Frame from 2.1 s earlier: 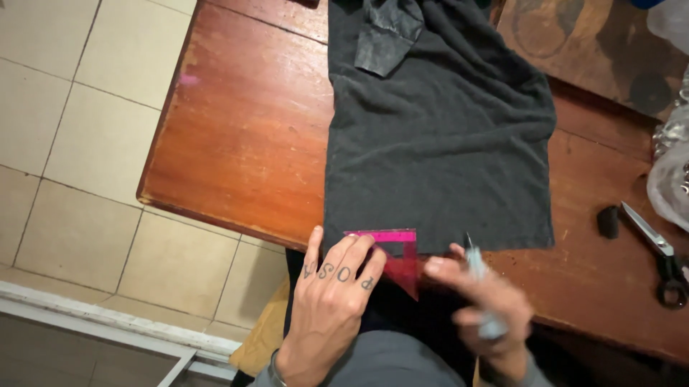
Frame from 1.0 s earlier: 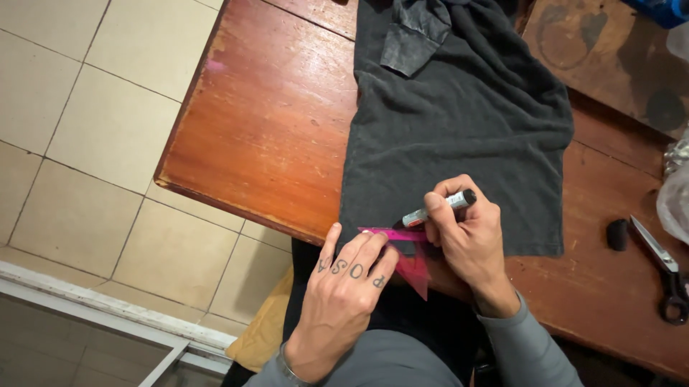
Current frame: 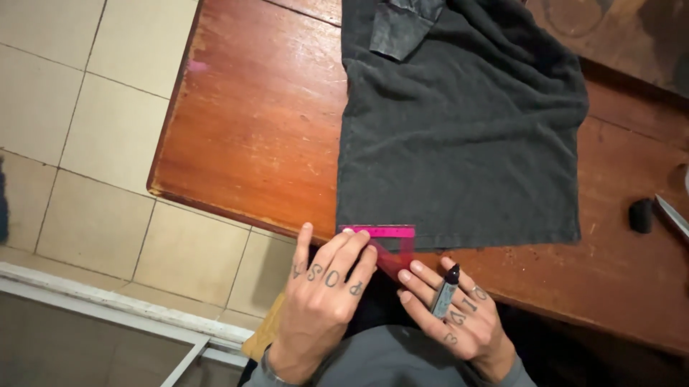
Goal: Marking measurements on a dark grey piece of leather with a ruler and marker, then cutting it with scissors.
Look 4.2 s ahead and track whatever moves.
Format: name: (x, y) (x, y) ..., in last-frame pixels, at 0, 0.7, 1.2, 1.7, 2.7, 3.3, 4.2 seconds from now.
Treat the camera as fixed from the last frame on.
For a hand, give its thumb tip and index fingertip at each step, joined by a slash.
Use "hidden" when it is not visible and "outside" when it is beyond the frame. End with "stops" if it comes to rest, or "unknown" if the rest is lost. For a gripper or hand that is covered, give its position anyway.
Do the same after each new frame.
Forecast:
pink triangular ruler: (393, 245) (385, 245) (383, 243) (381, 244) (403, 253) (482, 258) (469, 248)
black-tipped marker: (445, 293) (440, 298) (443, 296) (442, 294) (603, 239) (644, 241) (530, 292)
left hand: (361, 277)/(369, 247) (352, 276)/(360, 248) (358, 270)/(360, 248) (361, 269)/(358, 247) (371, 275)/(384, 249) (448, 276)/(464, 254) (437, 283)/(451, 257)
right hand: (407, 300)/(407, 292) (407, 305)/(398, 293) (411, 306)/(401, 292) (408, 302)/(401, 291) (524, 243)/(554, 217) (546, 266)/(586, 238) (506, 290)/(493, 280)

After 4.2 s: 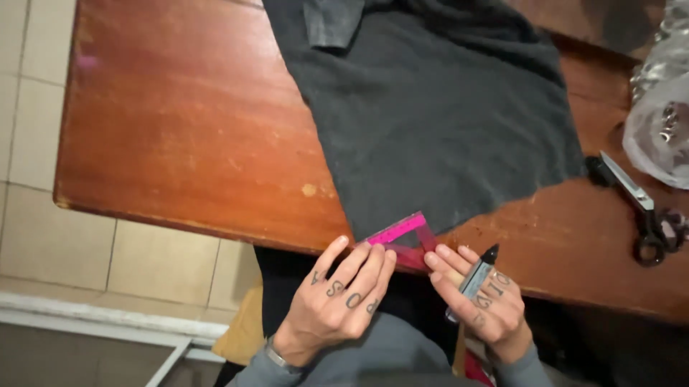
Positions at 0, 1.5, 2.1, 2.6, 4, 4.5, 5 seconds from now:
pink triangular ruler: (409, 239) (357, 246) (352, 243) (352, 241) (351, 244) (349, 249) (347, 253)
black-tipped marker: (474, 279) (407, 302) (406, 293) (412, 294) (410, 295) (447, 281) (420, 198)
left hand: (376, 280)/(388, 252) (315, 260)/(314, 246) (332, 277)/(343, 256) (332, 276)/(342, 254) (332, 283)/(340, 261) (330, 289)/(339, 266) (325, 289)/(335, 270)
right hand: (451, 279)/(436, 270) (381, 296)/(371, 286) (375, 292)/(365, 281) (369, 285)/(371, 281) (380, 295)/(370, 284) (408, 300)/(415, 261) (414, 179)/(414, 191)

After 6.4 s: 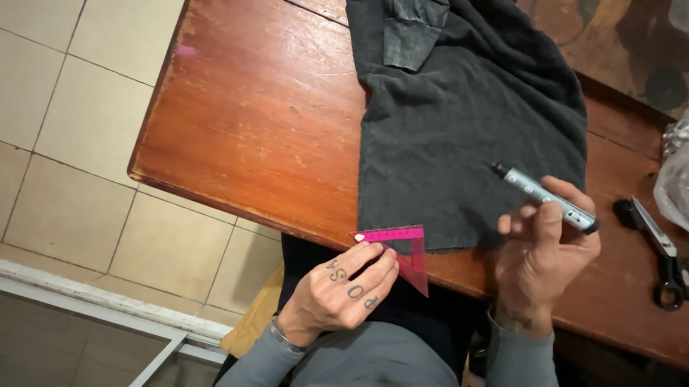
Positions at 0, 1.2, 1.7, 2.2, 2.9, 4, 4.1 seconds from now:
pink triangular ruler: (404, 247) (402, 249) (402, 248) (401, 246) (285, 152) (309, 145) (309, 145)
black-tipped marker: (545, 198) (432, 219) (539, 220) (548, 242) outside (605, 254) (589, 242)
dark grey garment: (472, 129) (472, 129) (472, 129) (472, 129) (472, 129) (514, 103) (520, 86)
left hand: (379, 278)/(392, 263) (378, 279)/(390, 263) (379, 277)/(389, 264) (379, 274)/(391, 261) (283, 184)/(292, 171) (467, 220)/(447, 209) (497, 225)/(472, 208)
right hand: (555, 200)/(546, 186) (428, 210)/(430, 210) (551, 218)/(538, 219) (544, 255)/(550, 238) (672, 290)/outside (509, 260)/(562, 259) (526, 246)/(562, 253)

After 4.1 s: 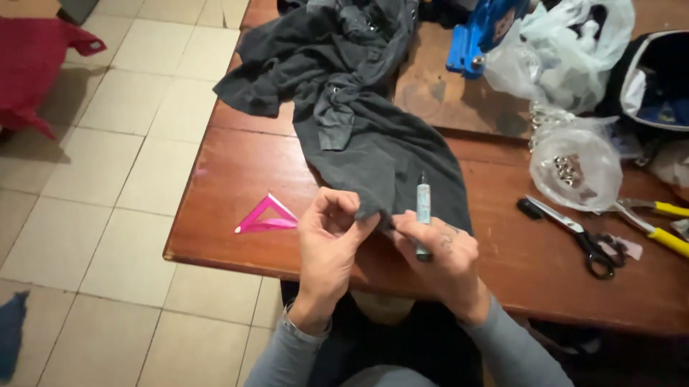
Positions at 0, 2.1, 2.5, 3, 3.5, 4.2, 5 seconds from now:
pink triangular ruler: (268, 216) (268, 216) (268, 216) (268, 216) (268, 216) (239, 267) (392, 265)
black-tipped marker: (423, 213) hidden (502, 215) (462, 242) (433, 228) (529, 237) (475, 248)
dark grey garment: (382, 145) (337, 27) (387, 148) (388, 162) (386, 169) (397, 172) (397, 172)
right hand: (397, 229)/(405, 220) (638, 48)/(641, 31) (493, 232)/(488, 214) (461, 248)/(464, 248) (438, 243)/(421, 227) (500, 242)/(515, 235) (453, 264)/(459, 250)

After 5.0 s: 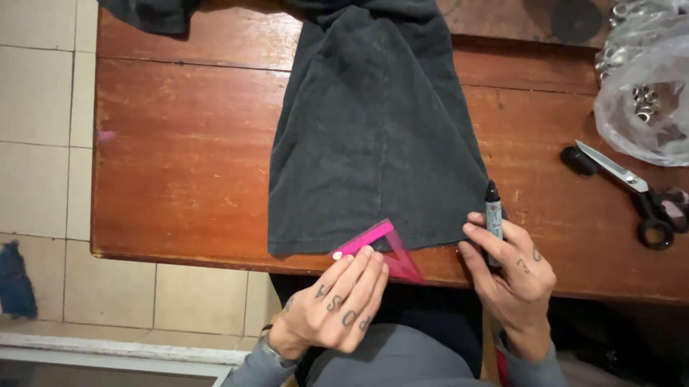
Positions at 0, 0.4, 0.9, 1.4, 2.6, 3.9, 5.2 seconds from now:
pink triangular ruler: (382, 247) (393, 231) (403, 258) (398, 243) (397, 247) stops
black-tipped marker: (493, 220) (490, 221) (473, 224) (473, 225) (462, 226) (521, 234) (426, 216)
left hand: (370, 283)/(382, 262) (369, 268)/(380, 245) (401, 292)/(411, 268) (389, 290)/(404, 269) (395, 295)/(401, 274) (397, 299)/(403, 278) (397, 306)/(401, 280)
right hand: (463, 240)/(470, 227) (461, 239)/(468, 226) (442, 248)/(450, 230) (441, 244)/(453, 226) (438, 249)/(443, 230) (478, 248)/(507, 223) (414, 214)/(417, 210)

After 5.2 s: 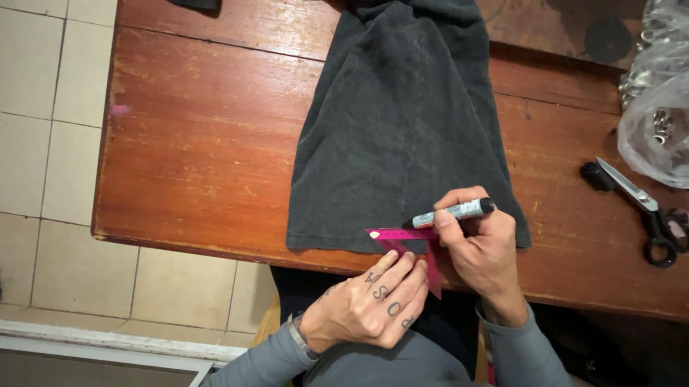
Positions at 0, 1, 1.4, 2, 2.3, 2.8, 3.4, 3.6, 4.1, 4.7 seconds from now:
pink triangular ruler: (415, 246) (394, 237) (396, 243) (397, 241) (396, 244) (395, 244) (395, 245) (393, 245) (391, 245) (387, 249)
black-tipped marker: (450, 214) (535, 215) (520, 215) (510, 213) (509, 217) (506, 218) (505, 219) (505, 217) (445, 222) (427, 218)
left hand: (415, 301)/(422, 275) (385, 283)/(389, 272) (391, 283)/(396, 271) (393, 285)/(399, 270) (391, 287)/(398, 269) (390, 288)/(395, 272) (388, 289)/(396, 272) (388, 287)/(394, 272) (388, 289)/(392, 272) (384, 295)/(388, 276)
right hand: (439, 211)/(441, 207) (543, 209)/(537, 205) (523, 208)/(517, 206) (512, 205)/(506, 202) (510, 209)/(506, 203) (510, 209)/(504, 204) (507, 210)/(503, 205) (508, 209)/(502, 205) (451, 217)/(451, 208) (418, 214)/(421, 210)

